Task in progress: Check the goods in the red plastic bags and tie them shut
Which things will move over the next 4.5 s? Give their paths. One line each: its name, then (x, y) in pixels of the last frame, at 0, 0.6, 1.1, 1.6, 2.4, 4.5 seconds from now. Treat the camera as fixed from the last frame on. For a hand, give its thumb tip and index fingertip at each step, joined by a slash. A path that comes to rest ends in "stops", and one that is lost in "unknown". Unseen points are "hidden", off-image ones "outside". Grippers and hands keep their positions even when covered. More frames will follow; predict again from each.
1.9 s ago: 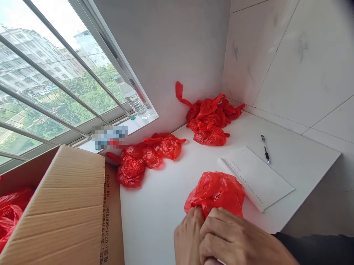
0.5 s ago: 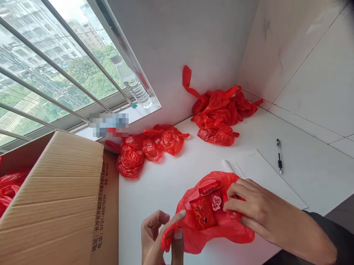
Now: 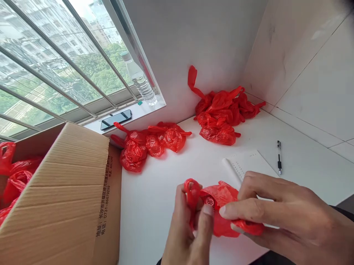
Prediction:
red plastic bag of goods: (218, 208) (212, 214) (209, 221) (214, 215) (210, 205) (146, 140)
left hand: (205, 207)/(202, 197) (203, 206)/(215, 202) (212, 223)/(218, 224) (200, 208)/(208, 199) unknown
right hand: (240, 224)/(221, 221) (224, 209)/(218, 212) (207, 198)/(198, 205) (211, 198)/(205, 201) (232, 181)/(235, 188) (208, 163)/(205, 162)

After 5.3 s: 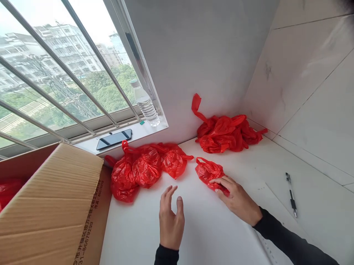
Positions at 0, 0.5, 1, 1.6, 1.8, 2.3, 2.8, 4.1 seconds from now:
red plastic bag of goods: (211, 174) (207, 227) (215, 244) (219, 244) stops
left hand: (179, 197)/(177, 187) (194, 233)/(191, 215) (191, 252)/(193, 244) (210, 242)/(212, 229) (201, 239)/(205, 237) (208, 245)/(213, 239) (212, 249)/(213, 236) (197, 264)/outside
right hand: (219, 188)/(211, 184) (228, 253)/(224, 253) (226, 230)/(224, 235) (227, 230)/(228, 237) (231, 229)/(233, 236) (230, 235)/(225, 230) (228, 236)/(222, 223) (245, 242)/(231, 218)

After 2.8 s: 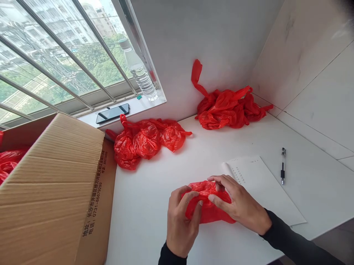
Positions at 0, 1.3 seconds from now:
left hand: (198, 203)/(200, 194) (183, 210)/(182, 214)
right hand: (213, 194)/(209, 185) (226, 196)/(216, 179)

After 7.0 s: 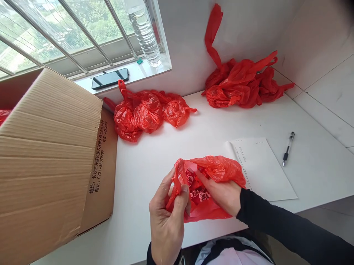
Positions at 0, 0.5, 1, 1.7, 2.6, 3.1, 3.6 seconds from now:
red plastic bag of goods: (207, 187) (210, 192) (207, 198) (227, 200) (212, 192) (208, 199) (212, 192)
left hand: (185, 187)/(184, 177) (184, 187)/(183, 180) (153, 200)/(164, 200) (206, 209)/(188, 170) (199, 168)/(210, 170) (208, 199)/(211, 193) (187, 189)/(198, 169)

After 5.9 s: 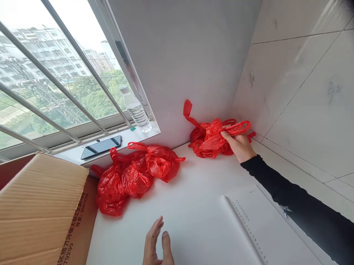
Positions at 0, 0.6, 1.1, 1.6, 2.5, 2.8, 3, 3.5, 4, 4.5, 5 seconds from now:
red plastic bag of goods: (217, 137) outside outside (221, 263) (227, 263) outside (227, 257) outside outside outside outside
left hand: (164, 230)/(161, 220) outside/(217, 261) outside/(207, 261) (191, 263)/(189, 247) (190, 257)/(193, 242) outside/(184, 251) outside outside/(180, 261) outside outside outside
right hand: (222, 131)/(220, 128) (236, 229)/(228, 222) (230, 245)/(229, 209) (239, 225)/(228, 208) (248, 220)/(257, 235) (269, 251)/(263, 226) outside outside outside (223, 263)/(218, 261) outside

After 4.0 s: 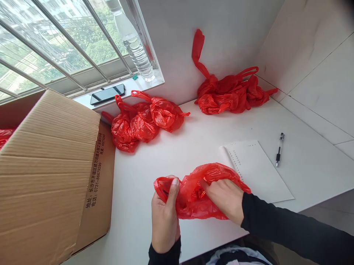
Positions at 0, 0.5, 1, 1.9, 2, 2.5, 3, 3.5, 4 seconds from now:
red plastic bag of goods: (202, 192) (199, 187) (198, 189) (203, 193) (203, 192) (209, 187) (208, 187) (211, 184) (210, 188)
left hand: (179, 180)/(179, 180) (176, 185)/(174, 183) (161, 190)/(173, 203) (172, 191)/(180, 219) (172, 190)/(182, 217) (166, 202)/(169, 211) (180, 196)/(172, 177) (184, 188)/(192, 192) (179, 192)/(185, 188)
right hand: (220, 200)/(207, 189) (205, 184)/(202, 183) (209, 193)/(202, 192) (222, 189)/(209, 177) (226, 192)/(215, 187) (225, 188)/(214, 173) unknown

